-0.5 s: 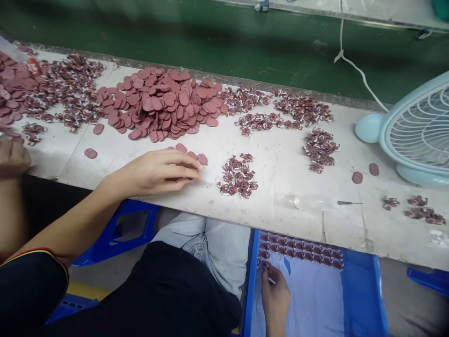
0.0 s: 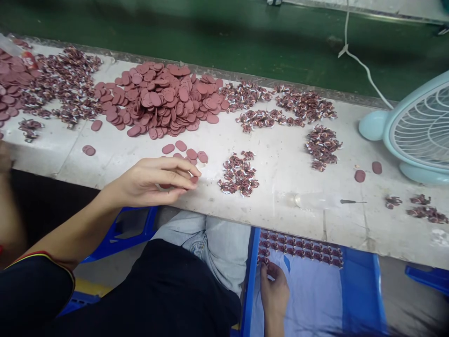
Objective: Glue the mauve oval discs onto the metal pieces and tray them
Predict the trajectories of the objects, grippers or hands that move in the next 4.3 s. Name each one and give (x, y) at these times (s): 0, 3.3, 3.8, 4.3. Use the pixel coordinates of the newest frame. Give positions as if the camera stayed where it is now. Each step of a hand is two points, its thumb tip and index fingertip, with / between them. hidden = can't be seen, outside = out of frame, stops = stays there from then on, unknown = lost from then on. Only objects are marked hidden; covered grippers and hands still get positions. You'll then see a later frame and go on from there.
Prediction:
mauve oval disc: hidden (224, 226) (221, 223) (205, 213)
left hand: (183, 191)/(199, 190) (216, 229)/(236, 220) (213, 226)/(233, 218) (198, 215)/(217, 207)

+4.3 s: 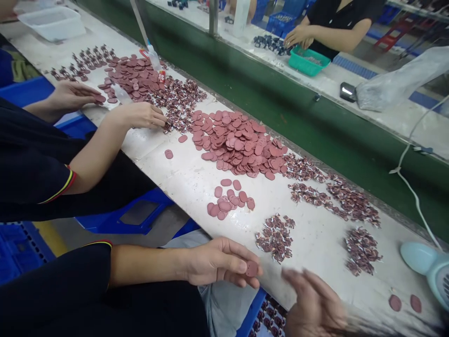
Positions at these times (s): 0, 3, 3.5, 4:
mauve oval disc: (251, 269) (265, 299) outside outside
small maroon and silver metal piece: hidden (271, 299) (272, 336) outside
left hand: (250, 271)/(259, 266) (265, 304)/(259, 296) (266, 247)/(265, 235) (259, 210)/(257, 208)

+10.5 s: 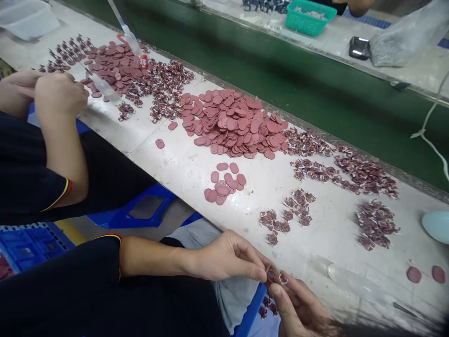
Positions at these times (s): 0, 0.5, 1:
mauve oval disc: (271, 277) (278, 311) (283, 331)
small maroon and silver metal piece: (279, 278) (281, 310) (283, 329)
left hand: (269, 284)/(264, 276) (265, 234)/(265, 227) (246, 187)/(250, 180)

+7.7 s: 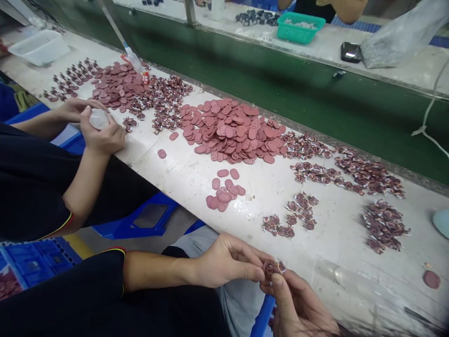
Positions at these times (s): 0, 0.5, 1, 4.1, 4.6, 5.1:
mauve oval disc: (269, 271) (287, 318) outside hidden hidden hidden
small maroon and silver metal piece: (276, 269) (290, 316) outside hidden hidden hidden
mauve oval disc: hidden hidden hidden (271, 280) (267, 272) (259, 256)
left hand: (268, 283)/(265, 275) (248, 207)/(251, 204) (245, 199)/(239, 199) (266, 278)/(281, 274) (262, 273)/(278, 266) (258, 256)/(270, 252)

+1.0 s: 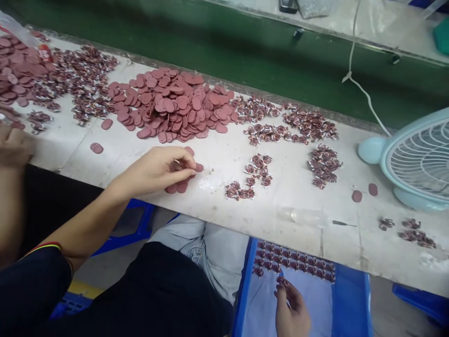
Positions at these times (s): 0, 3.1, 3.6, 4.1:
mauve oval disc: hidden (228, 236) (224, 231) (216, 220)
left hand: (197, 172)/(192, 174) (220, 237)/(240, 229) (215, 233)/(235, 223) (211, 220)/(228, 214)

